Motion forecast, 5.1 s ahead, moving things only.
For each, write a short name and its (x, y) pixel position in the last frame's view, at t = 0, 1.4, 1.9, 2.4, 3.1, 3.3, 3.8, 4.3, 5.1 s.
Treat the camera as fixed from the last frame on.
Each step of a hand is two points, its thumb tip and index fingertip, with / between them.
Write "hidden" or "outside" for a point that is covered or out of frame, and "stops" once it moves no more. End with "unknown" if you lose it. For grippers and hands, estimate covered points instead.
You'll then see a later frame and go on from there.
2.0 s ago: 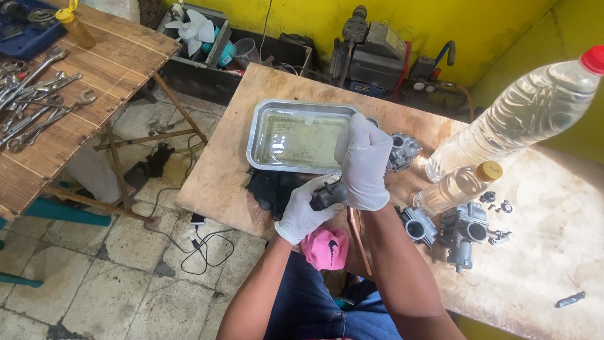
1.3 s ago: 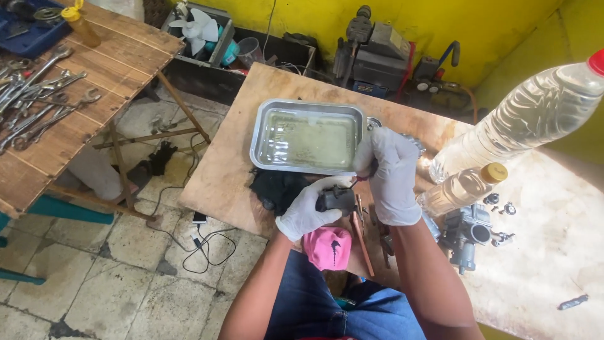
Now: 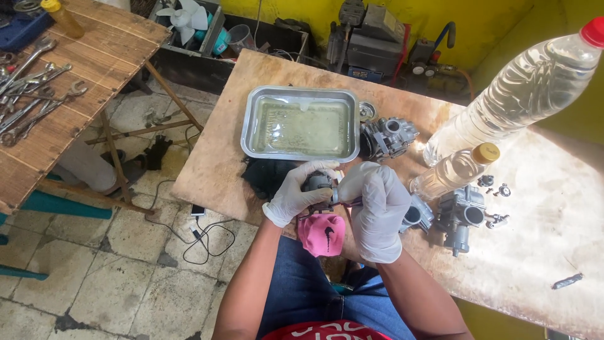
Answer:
purple-handled screwdriver: (351, 202) (326, 185) (334, 190) (342, 190) (354, 188) (353, 191) (356, 193) (350, 192) (352, 190)
left hand: (337, 194)/(337, 171) (340, 186)/(341, 182) (340, 191)/(336, 187) (338, 192)/(340, 184) (338, 191)/(340, 184) (334, 192)/(337, 184) (342, 194)/(343, 185) (333, 190)/(335, 184) (333, 191)/(335, 184)
right hand: (365, 165)/(348, 193) (348, 151)/(336, 192) (337, 168)/(315, 182) (335, 190)/(351, 171) (339, 186)/(343, 163) (340, 185)/(337, 159) (342, 187)/(337, 170) (343, 171)/(335, 160) (347, 180)/(330, 167)

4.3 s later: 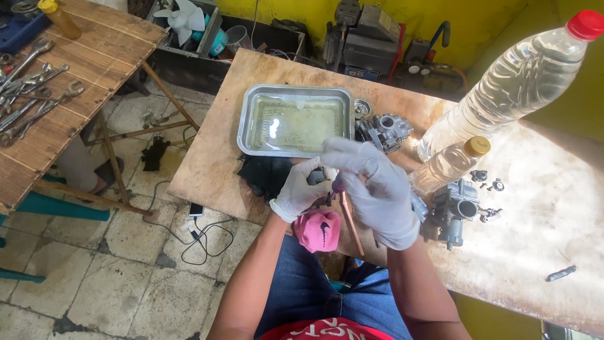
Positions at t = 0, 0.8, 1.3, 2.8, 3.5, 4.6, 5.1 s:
purple-handled screwdriver: (340, 182) (342, 180) (345, 176) (356, 175) (352, 173) (375, 172) (361, 168)
right hand: (333, 162)/(325, 152) (337, 170)/(320, 159) (334, 167)/(338, 141) (339, 178)/(357, 138) (328, 178)/(343, 143) (363, 162)/(372, 141) (347, 157)/(351, 137)

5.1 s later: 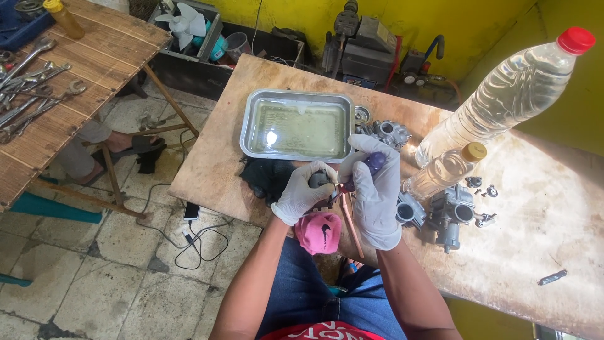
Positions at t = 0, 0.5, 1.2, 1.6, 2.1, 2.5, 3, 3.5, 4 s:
dark grey carburetor: (320, 183) (319, 183) (326, 203) stops
purple-handled screwdriver: (366, 169) (356, 174) (351, 177) (359, 173) (349, 168) (347, 172) (355, 175) (355, 177) (350, 173)
left hand: (336, 187)/(339, 177) (334, 183)/(333, 177) (336, 182)/(342, 136) (366, 181)/(369, 162) (371, 180)/(371, 163) (373, 183)/(373, 154) (368, 188)/(382, 151) (379, 215)/(381, 159) (380, 203)/(379, 157)
right hand: (352, 159)/(356, 139) (329, 184)/(334, 159) (324, 192)/(329, 175) (324, 190)/(328, 186) (325, 196)/(327, 191) (322, 193)/(322, 189) (325, 192)/(326, 186) (321, 195)/(325, 191) (329, 191)/(329, 192)

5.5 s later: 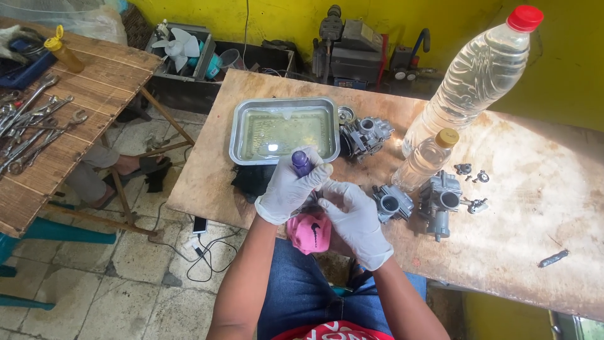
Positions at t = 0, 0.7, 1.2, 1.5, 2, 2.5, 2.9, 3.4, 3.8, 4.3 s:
purple-handled screwdriver: (303, 166) (305, 158) (303, 156) (303, 153) (307, 174) (313, 173) (327, 187) (339, 203) (351, 214) (350, 223)
left hand: (334, 170)/(323, 181) (325, 159)/(332, 165) (323, 153)/(333, 147) (332, 156)/(336, 145) (351, 189)/(339, 171) (348, 186)/(341, 157) (355, 189)/(353, 185) (362, 202)/(358, 205) (360, 209)/(368, 213) (359, 214)/(366, 223)
right hand: (317, 199)/(322, 189) (344, 174)/(334, 168) (413, 180)/(362, 120) (439, 181)/(382, 117) (417, 114)/(380, 77) (397, 87)/(363, 66) (365, 82)/(382, 58) (396, 64)/(375, 41) (403, 63)/(362, 31) (364, 51)/(330, 54)

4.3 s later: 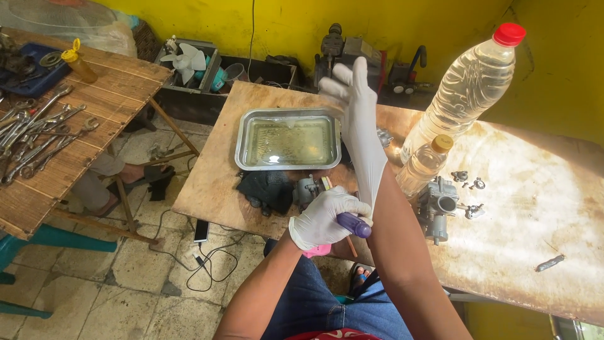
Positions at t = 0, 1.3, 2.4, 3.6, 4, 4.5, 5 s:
dark grey carburetor: (307, 191) hidden (315, 195) (310, 188) (309, 187) (317, 200) (318, 203)
purple-handled screwdriver: (352, 224) (318, 180) (324, 178) (322, 172) (312, 174) (300, 170) (315, 167)
left hand: (361, 216)/(367, 224) (332, 189)/(333, 184) (333, 179)/(333, 170) (334, 191)/(326, 174) (332, 183)/(323, 172) (342, 182)/(329, 176) (336, 176)/(335, 178)
right hand: (365, 63)/(333, 66) (318, 169)/(310, 157) (317, 166)/(320, 154) (310, 182)/(324, 159) (322, 172)/(326, 146) (316, 211)/(324, 200) (319, 202)/(321, 201)

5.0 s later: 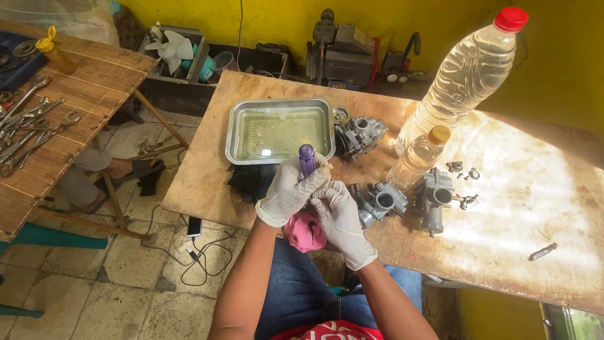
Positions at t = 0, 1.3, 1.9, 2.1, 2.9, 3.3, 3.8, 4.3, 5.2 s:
purple-handled screwdriver: (308, 162) (319, 159) (312, 159) (310, 160) (307, 159) (311, 160) (308, 162) (312, 164) (329, 152)
left hand: (330, 171)/(328, 173) (336, 174)/(332, 167) (331, 168)/(330, 170) (331, 170)/(328, 172) (330, 169)/(328, 175) (335, 171)/(333, 174) (333, 172)/(330, 168) (339, 177)/(338, 167) (339, 168)/(345, 159)
right hand: (312, 197)/(314, 197) (309, 201)/(314, 197) (332, 195)/(328, 190) (366, 179)/(362, 166) (350, 190)/(346, 179) (311, 208)/(317, 198) (310, 201)/(313, 196) (313, 197)/(315, 196) (317, 200)/(316, 199)

